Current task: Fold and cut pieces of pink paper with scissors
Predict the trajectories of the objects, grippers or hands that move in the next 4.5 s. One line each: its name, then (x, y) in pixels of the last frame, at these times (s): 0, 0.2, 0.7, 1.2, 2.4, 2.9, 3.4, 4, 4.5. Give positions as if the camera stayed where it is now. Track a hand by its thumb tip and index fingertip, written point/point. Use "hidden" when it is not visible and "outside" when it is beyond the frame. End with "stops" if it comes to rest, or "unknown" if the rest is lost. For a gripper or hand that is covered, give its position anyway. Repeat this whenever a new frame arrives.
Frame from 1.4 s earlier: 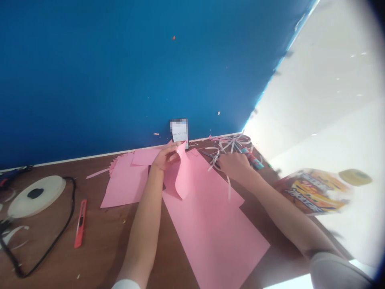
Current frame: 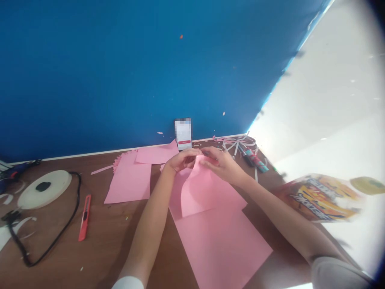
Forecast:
wide pink paper sheet: (195, 186) (201, 182) (197, 175) (197, 174) (197, 176) stops
left hand: (199, 154)/(196, 160) (196, 146)/(199, 156) (199, 144)/(201, 146) (203, 149)/(205, 149) (205, 154)/(205, 154) (205, 153)/(206, 152) (203, 157)/(203, 155) stops
right hand: (203, 161)/(200, 152) (204, 157)/(204, 160) (208, 151)/(209, 153) (210, 151)/(210, 153) (207, 155)/(208, 156) (209, 156)/(208, 153) (209, 157)/(204, 155) (211, 155)/(206, 153) (207, 154)/(208, 155)

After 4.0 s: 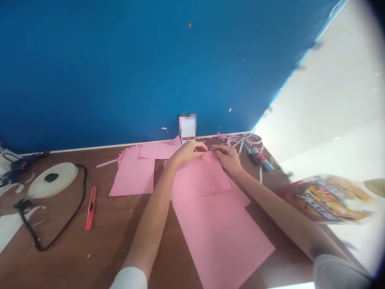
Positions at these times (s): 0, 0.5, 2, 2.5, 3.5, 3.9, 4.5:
left hand: (206, 154)/(209, 153) (205, 154)/(208, 154) (201, 164)/(204, 163) (197, 162)/(201, 164) stops
right hand: (216, 152)/(210, 149) (212, 151)/(212, 152) (208, 159)/(206, 159) (209, 162)/(203, 160) (208, 162)/(205, 165) (210, 164)/(206, 166) (209, 164)/(203, 164)

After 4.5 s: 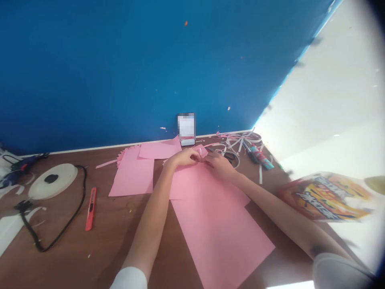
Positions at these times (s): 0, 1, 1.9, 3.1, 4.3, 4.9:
wide pink paper sheet: (198, 179) (198, 179) (198, 179) (201, 174) (199, 186) (198, 190)
left hand: (194, 163)/(201, 164) (199, 164)/(202, 165) (201, 162)/(201, 163) (200, 156)/(202, 157) (195, 174)/(196, 167) (191, 167)/(193, 164)
right hand: (208, 164)/(202, 163) (207, 163)/(205, 165) (205, 162)/(202, 163) (214, 156)/(204, 156) (217, 154)/(217, 149) (231, 157)/(226, 154)

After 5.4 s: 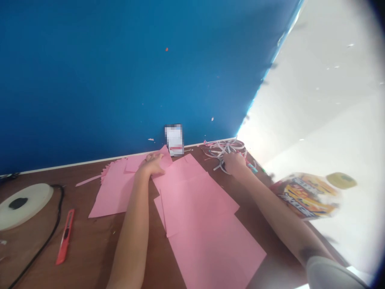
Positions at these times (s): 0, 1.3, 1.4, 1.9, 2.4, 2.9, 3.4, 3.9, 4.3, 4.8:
narrow pink paper sheet: (147, 161) (146, 162) (146, 163) (156, 154) (177, 160) (183, 167) (180, 168) (189, 168) (192, 176) (183, 175)
black-handled scissors: (224, 161) (217, 163) (216, 163) (221, 162) (221, 162) (224, 159) (223, 163) (203, 147) (192, 155) (189, 160)
left hand: (164, 173)/(164, 156) (171, 163)/(165, 154) (168, 163)/(165, 154) (156, 157)/(159, 152) (172, 145)/(174, 140) (184, 160)/(185, 149) (185, 157)/(181, 145) (193, 159)/(195, 156) (194, 158)/(196, 155) (193, 161)/(197, 155)
right hand: (229, 162)/(226, 160) (225, 165)/(220, 157) (225, 165)/(220, 157) (228, 163)/(220, 151) (227, 165)/(219, 156) (231, 161)/(226, 154) (234, 164)/(228, 157) (212, 154)/(210, 146) (201, 163)/(197, 150) (200, 166)/(194, 153)

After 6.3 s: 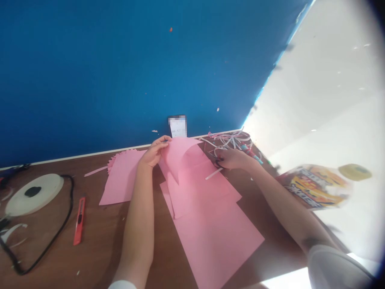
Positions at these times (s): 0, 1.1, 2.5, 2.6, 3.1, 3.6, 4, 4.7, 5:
narrow pink paper sheet: (179, 156) (187, 158) (180, 160) (179, 161) (178, 161) (179, 161) (179, 160) (189, 154) (194, 152)
black-handled scissors: (217, 158) (225, 133) (218, 135) (216, 137) (219, 136) (220, 139) (215, 142) (212, 141) (215, 141)
left hand: (169, 145)/(170, 141) (179, 152)/(188, 146) (179, 149)/(185, 149) (179, 149)/(184, 148) (179, 146)/(184, 147) (179, 146)/(184, 148) (180, 150)/(185, 148) (188, 149)/(186, 132) (191, 154)/(192, 151)
right hand: (220, 163)/(219, 161) (226, 139)/(224, 132) (215, 141)/(219, 136) (213, 143)/(218, 136) (213, 143)/(218, 135) (213, 142)/(216, 140) (210, 145)/(212, 141) (207, 146)/(208, 145) (210, 146)/(211, 142)

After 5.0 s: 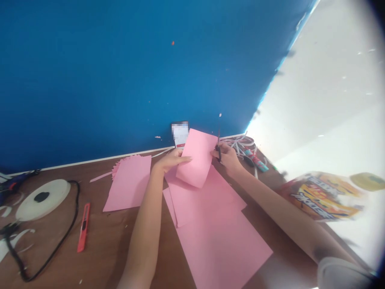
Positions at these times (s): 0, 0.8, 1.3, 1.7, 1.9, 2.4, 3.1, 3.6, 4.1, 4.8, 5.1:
narrow pink paper sheet: (197, 158) (171, 136) (175, 136) (177, 136) (178, 136) (177, 136) (176, 136) (177, 136) (177, 136) (176, 135) (180, 139)
black-handled scissors: (218, 147) (206, 159) stops
left hand: (193, 160)/(195, 157) (173, 138)/(172, 137) (177, 140)/(179, 137) (179, 142)/(180, 137) (180, 142)/(180, 137) (180, 142)/(180, 137) (179, 142)/(180, 137) (180, 142)/(180, 137) (181, 143)/(181, 138) (184, 148)/(179, 138) (186, 150)/(183, 142)
right hand: (213, 152)/(214, 148) (203, 167)/(202, 161) stops

